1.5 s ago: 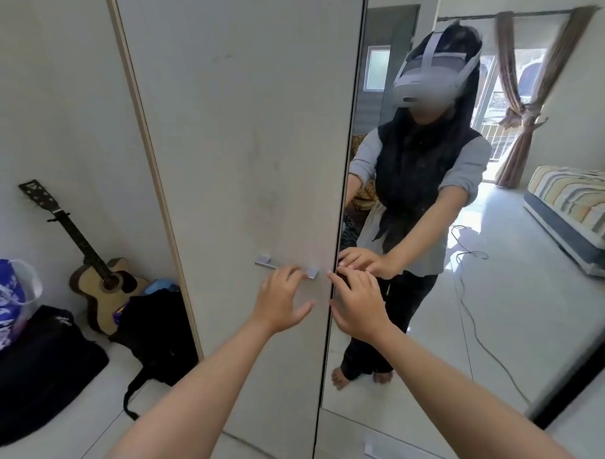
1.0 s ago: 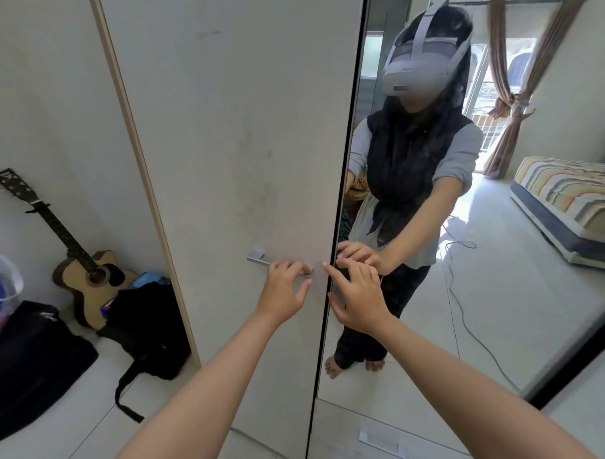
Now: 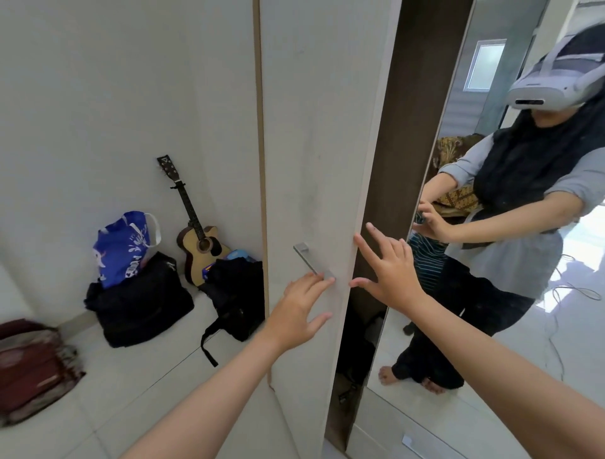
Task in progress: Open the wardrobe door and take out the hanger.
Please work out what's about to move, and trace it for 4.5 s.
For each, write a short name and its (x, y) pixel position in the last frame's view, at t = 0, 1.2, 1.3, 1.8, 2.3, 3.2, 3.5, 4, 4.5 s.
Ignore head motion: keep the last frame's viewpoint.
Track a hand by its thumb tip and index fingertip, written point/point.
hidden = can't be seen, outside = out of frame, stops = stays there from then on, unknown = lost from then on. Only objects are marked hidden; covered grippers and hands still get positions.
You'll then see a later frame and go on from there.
white wardrobe door: (317, 208) (180, 189) (166, 188) (175, 176) (183, 165) (151, 118) stops
left hand: (331, 312)/(330, 276) (187, 313)/(168, 259) (169, 306)/(153, 254) (121, 269)/(111, 226) (129, 258)/(110, 200) (207, 210)/(186, 161) (275, 133)/(263, 82) (317, 75)/(315, 27) (300, 47)/(304, 13)
right hand: (349, 284)/(357, 231) (178, 275)/(165, 213) (158, 271)/(144, 211) (150, 239)/(127, 200) (138, 230)/(131, 188) (221, 184)/(219, 155) (300, 122)/(315, 94) (323, 73)/(346, 42) (322, 64)/(335, 30)

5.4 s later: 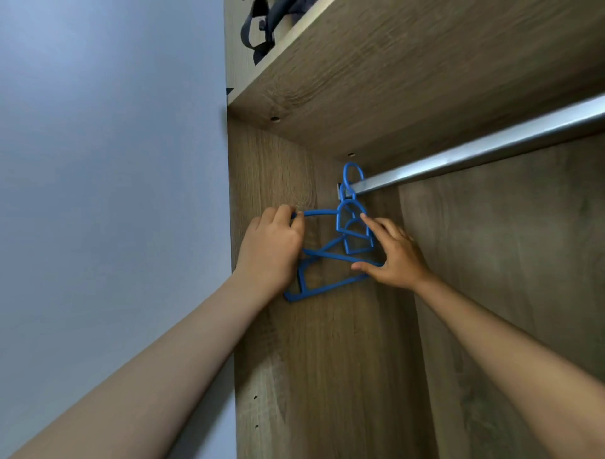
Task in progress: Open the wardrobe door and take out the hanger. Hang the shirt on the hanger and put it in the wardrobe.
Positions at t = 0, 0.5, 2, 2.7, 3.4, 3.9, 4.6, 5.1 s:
left hand: (283, 263)/(289, 221) (262, 272)/(260, 217) unknown
right hand: (352, 263)/(363, 213) (349, 251)/(376, 197) unknown

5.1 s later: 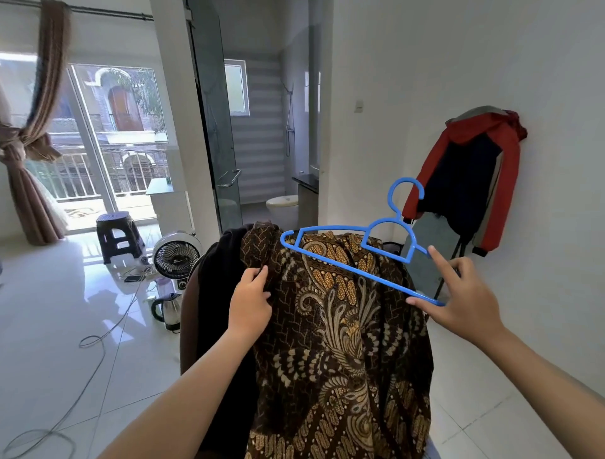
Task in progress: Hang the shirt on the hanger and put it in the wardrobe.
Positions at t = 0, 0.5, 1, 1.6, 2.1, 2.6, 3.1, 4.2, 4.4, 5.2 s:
blue plastic hanger: (382, 256) (371, 266) (386, 261) (392, 267) (417, 267) (401, 263) (357, 259) (328, 237) (318, 231) (245, 276)
brown batik shirt: (338, 345) (337, 345) (336, 342) (330, 339) (324, 331) (323, 334) (321, 339) (301, 330) (295, 324) (213, 354)
left hand: (263, 294)/(263, 263) (269, 296)/(257, 268) (246, 296)/(254, 269) (280, 248)/(282, 226) (297, 225)/(292, 214) (279, 241)/(277, 239) (252, 253)/(267, 236) (305, 189)/(327, 150) (288, 182)/(316, 141) (229, 207)/(260, 174)
right hand: (410, 298)/(430, 250) (401, 302)/(417, 258) (412, 299)/(429, 258) (419, 302)/(432, 264) (448, 309)/(460, 267) (429, 299)/(444, 258) (388, 294)/(402, 244) (353, 282)/(380, 209) (346, 279)/(372, 201) (357, 270)/(299, 236)

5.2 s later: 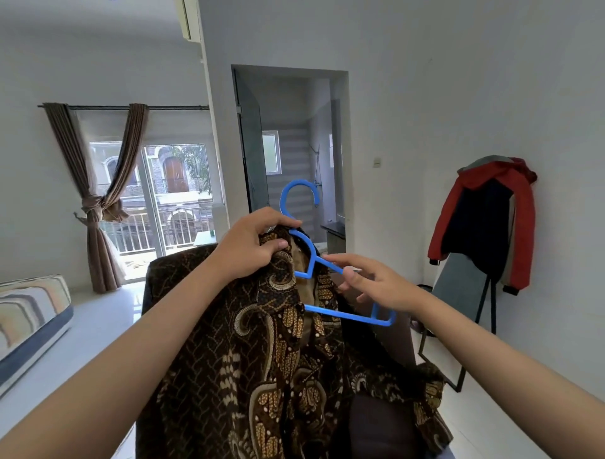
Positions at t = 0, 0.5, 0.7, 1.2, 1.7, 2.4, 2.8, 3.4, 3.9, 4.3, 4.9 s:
blue plastic hanger: (295, 275) (289, 282) (275, 279) (262, 273) (264, 253) (250, 253) (280, 257) (298, 298) (289, 310) (296, 309) (421, 370)
brown batik shirt: (265, 355) (259, 360) (246, 360) (259, 360) (253, 354) (237, 358) (284, 366) (290, 387) (271, 407) (265, 431) outside
left hand: (285, 241)/(301, 223) (281, 245)/(297, 227) (266, 244)/(281, 226) (249, 241)/(265, 225) (244, 228)/(263, 209) (229, 229)/(249, 209) (261, 226)/(274, 202) (290, 261)/(296, 235) (260, 284)/(267, 253) (241, 292)/(250, 264) (282, 326)/(296, 272)
right hand: (348, 264)/(323, 255) (340, 251)/(318, 273) (338, 267)/(329, 261) (378, 246)/(348, 236) (381, 252)/(357, 241) (370, 278)/(357, 250) (307, 325)/(297, 289) (299, 200)/(303, 174) (299, 204)/(290, 192) (325, 200)/(316, 188) (584, 345)/(578, 287)

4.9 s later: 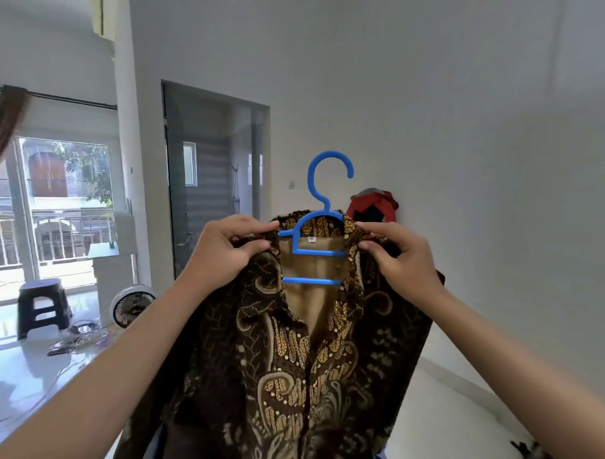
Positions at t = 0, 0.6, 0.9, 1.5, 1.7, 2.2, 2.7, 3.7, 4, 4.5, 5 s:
blue plastic hanger: (318, 253) outside hidden hidden hidden hidden hidden hidden hidden hidden hidden
brown batik shirt: (298, 350) outside hidden hidden hidden hidden hidden hidden hidden hidden hidden
left hand: (269, 244)/(279, 220) (545, 281)/(572, 245) outside unknown
right hand: (360, 243)/(356, 224) outside unknown

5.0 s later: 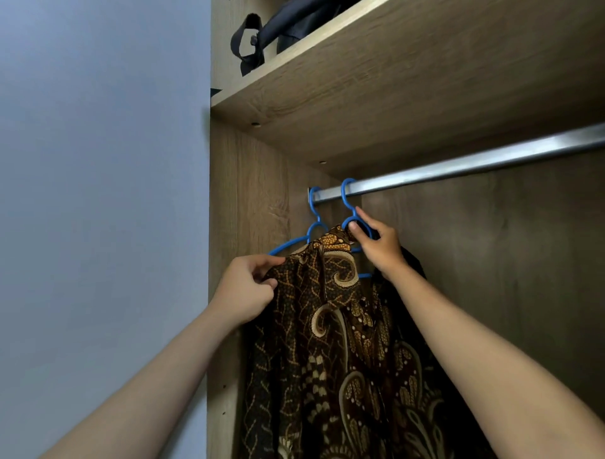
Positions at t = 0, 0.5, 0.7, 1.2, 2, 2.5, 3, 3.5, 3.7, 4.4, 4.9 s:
blue plastic hanger: (355, 249) (390, 246) (406, 246) stops
blue plastic hanger: (311, 239) (311, 239) (311, 239) (318, 253) (315, 255) (317, 254) (317, 253) (327, 244) (327, 240) (308, 221) (273, 221)
brown batik shirt: (350, 355) (385, 352) (406, 364) (405, 371) stops
left hand: (273, 282)/(286, 258) (306, 279)/(319, 256) (317, 281)/(330, 257) (297, 254)/(303, 230) (277, 276)/(292, 240) (283, 268)/(289, 230) (283, 276)/(284, 243) (267, 244)/(269, 225) (267, 239)/(268, 222) (253, 218)/(256, 194) (186, 218)/(197, 192)
right hand: (348, 225)/(354, 209) (382, 220)/(388, 204) (397, 219)/(403, 203) (334, 187)/(328, 178) (330, 219)/(326, 213) (332, 226)/(328, 219) (323, 228)/(319, 219) (317, 245)/(327, 201) (311, 259)/(326, 198) (292, 254)/(307, 179) (250, 260)/(288, 179)

